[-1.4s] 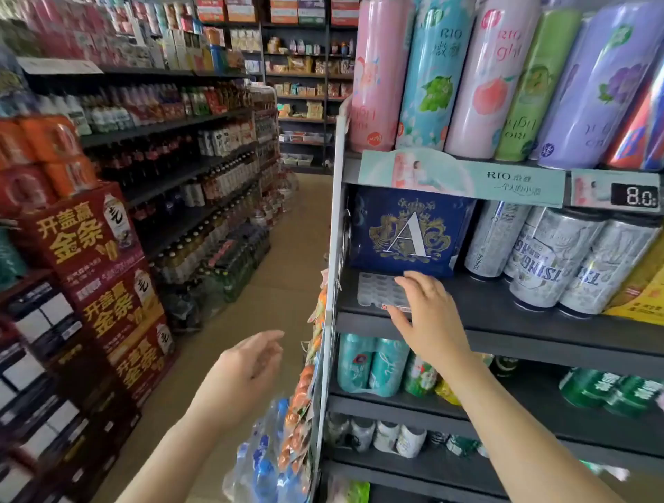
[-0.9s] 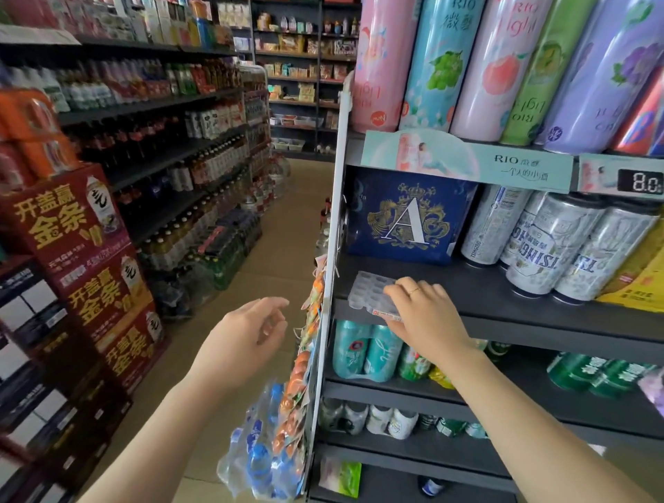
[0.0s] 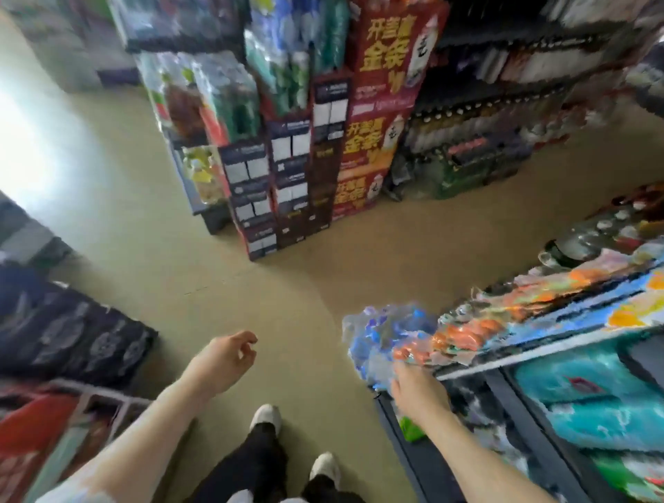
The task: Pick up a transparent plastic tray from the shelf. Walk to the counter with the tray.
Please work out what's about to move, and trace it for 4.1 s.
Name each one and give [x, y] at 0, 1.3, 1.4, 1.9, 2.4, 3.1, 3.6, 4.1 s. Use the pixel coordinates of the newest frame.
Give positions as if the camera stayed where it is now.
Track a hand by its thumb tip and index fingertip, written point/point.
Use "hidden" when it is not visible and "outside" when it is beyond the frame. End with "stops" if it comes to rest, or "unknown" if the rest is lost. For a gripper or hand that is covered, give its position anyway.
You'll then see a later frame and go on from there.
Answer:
transparent plastic tray with holes: hidden [100, 92] [62, 69] outside outside outside outside outside
left hand: [253, 351]/[257, 341] outside outside outside outside outside outside outside
right hand: [398, 373]/[397, 365] [107, 88]/[113, 91] [69, 65]/[77, 69] outside outside outside outside outside

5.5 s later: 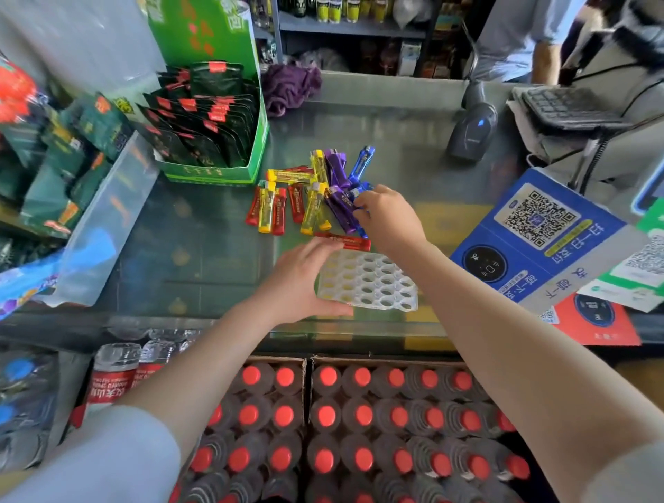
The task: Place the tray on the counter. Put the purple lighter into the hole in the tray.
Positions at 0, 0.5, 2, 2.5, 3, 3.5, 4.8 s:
transparent plastic tray with holes: [367, 280] [294, 283] [249, 281] [279, 277] [282, 275] [282, 275] [291, 268]
purple lighter: [341, 212] [334, 200] [233, 245] [255, 230] stops
purple lighter: hidden hidden [313, 217] [329, 211] [329, 208] [248, 252] [232, 235]
left hand: [353, 308]/[344, 238] [284, 315]/[264, 251] [208, 310]/[216, 252] [240, 305]/[241, 245] [244, 303]/[241, 244] [243, 305]/[241, 246] [248, 292]/[248, 239]
right hand: [359, 208]/[359, 205] [342, 216]/[343, 213] [211, 264]/[224, 246] [346, 215]/[346, 209] [345, 224]/[348, 222] [243, 265]/[249, 259] [347, 177]/[350, 171]

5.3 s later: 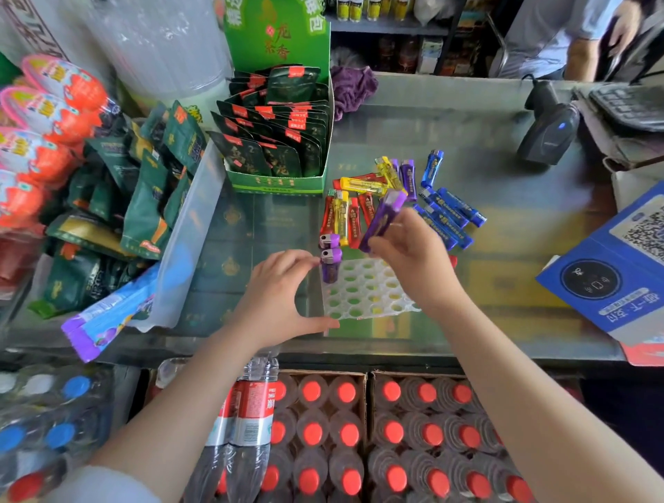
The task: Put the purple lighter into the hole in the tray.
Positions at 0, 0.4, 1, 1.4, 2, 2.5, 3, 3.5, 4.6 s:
purple lighter: [382, 220] [329, 276] [326, 281] [330, 262] stops
purple lighter: [408, 179] [408, 179] [408, 179] [408, 179] [407, 175] [410, 159] [348, 269] [333, 276] [330, 275]
left hand: [342, 322]/[322, 259] [340, 324]/[325, 267] [336, 322]/[326, 266] [337, 312]/[324, 258] [338, 306]/[323, 251] stops
right hand: [369, 242]/[371, 230] [331, 290]/[330, 279] [327, 282]/[336, 278] [362, 261]/[352, 249] [422, 188]/[420, 192] [395, 185]/[400, 182] [337, 284]/[340, 280] [331, 289]/[341, 282] [394, 182]/[398, 172]

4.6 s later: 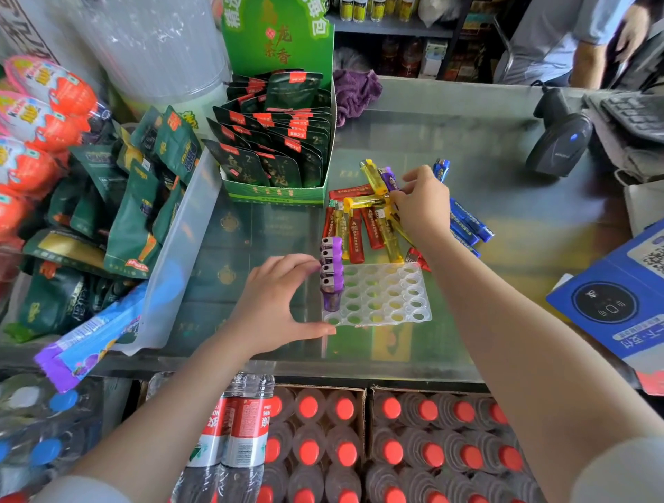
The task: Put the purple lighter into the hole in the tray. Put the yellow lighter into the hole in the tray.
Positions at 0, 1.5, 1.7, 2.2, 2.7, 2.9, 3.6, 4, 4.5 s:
purple lighter: [390, 181] [333, 307] [331, 308] [333, 314] stops
yellow lighter: [389, 238] [389, 238] [389, 238] [389, 236] [392, 220] [389, 248] [360, 262] [356, 258] [354, 266]
right hand: [398, 192]/[402, 181] [327, 319]/[340, 315] [325, 319]/[340, 314] [402, 240]/[403, 244] [384, 238]/[389, 237] [370, 251]/[377, 246] [346, 275]/[366, 269] [343, 271]/[363, 269] [348, 279]/[357, 275]

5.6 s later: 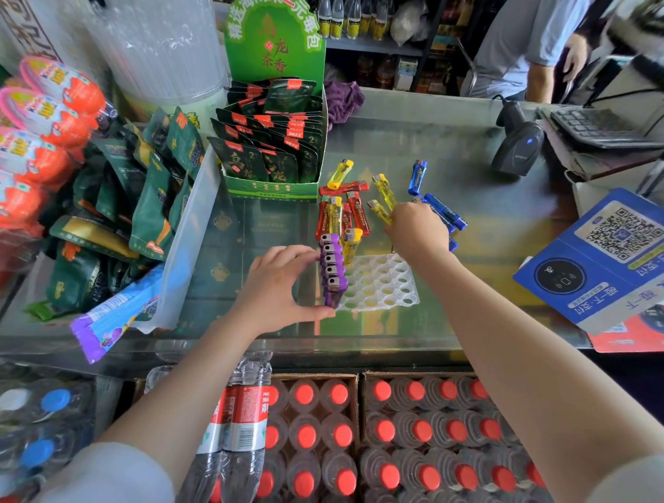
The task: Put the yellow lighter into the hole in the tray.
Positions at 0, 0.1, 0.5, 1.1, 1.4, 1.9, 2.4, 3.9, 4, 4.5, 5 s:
transparent plastic tray with holes: [369, 282] [369, 282] [366, 284] [365, 283] [369, 282] [367, 281] [366, 284] [365, 284] [365, 283] [364, 286] [342, 291]
yellow lighter: [383, 215] [380, 216] [381, 238] [358, 246] [355, 256] [350, 254] [322, 252] stops
yellow lighter: [385, 191] [385, 191] [385, 191] [385, 191] [385, 191] [385, 191] [385, 191] [358, 261] [355, 264] [354, 266] [322, 268]
left hand: [335, 310]/[324, 253] [336, 309]/[324, 252] [338, 309]/[324, 252] [338, 308]/[325, 253] [338, 307]/[325, 252] [338, 306]/[325, 253] [338, 307]/[325, 254] [339, 310]/[325, 256] [337, 311]/[325, 256] [335, 311]/[327, 262] [310, 319]/[300, 275]
right hand: [403, 225]/[401, 226] [400, 226]/[399, 229] [365, 246]/[375, 241] [342, 260]/[359, 256] [344, 265]/[354, 263] [342, 266]/[361, 256] [376, 260]/[367, 253] [350, 277]/[356, 272] [349, 279]/[357, 274] [352, 276]/[355, 275] [354, 275]/[346, 261]

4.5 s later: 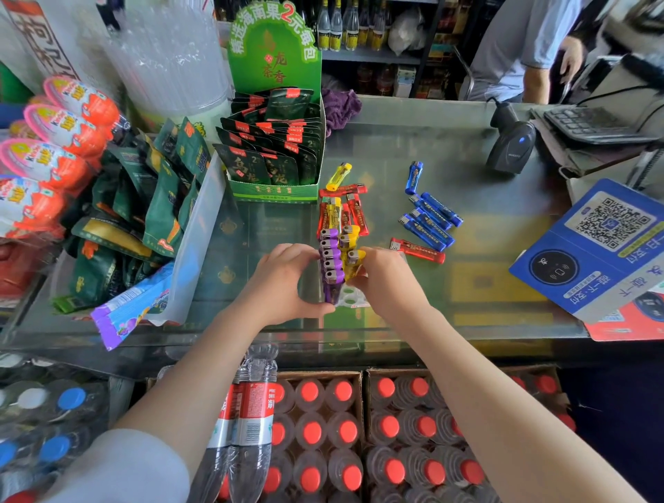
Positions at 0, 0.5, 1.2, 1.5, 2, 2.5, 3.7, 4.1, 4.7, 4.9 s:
transparent plastic tray with holes: [363, 280] [342, 286] [337, 286] [337, 287] [334, 287] [333, 287] [341, 272] stops
yellow lighter: [354, 262] [320, 261] stops
yellow lighter: [334, 214] [334, 214] [327, 215] [324, 217] [326, 272] [317, 282] [320, 268] stops
yellow lighter: [338, 176] [338, 176] [338, 176] [338, 176] [338, 176] [338, 176] [336, 173] [335, 168] [351, 278] [338, 279]
left hand: [336, 305]/[327, 259] [312, 312]/[302, 271] [300, 315]/[293, 264] [300, 314]/[294, 261] [301, 312]/[294, 263] [303, 313]/[294, 264] [306, 299]/[298, 254] stops
right hand: [352, 271]/[355, 271] [353, 270]/[346, 257] [334, 231]/[348, 235] [330, 231]/[338, 238] [321, 290]/[332, 291] [312, 296]/[330, 298] [335, 180]/[345, 179] [338, 183]/[345, 184] [334, 292]/[333, 287] [323, 292]/[332, 291]

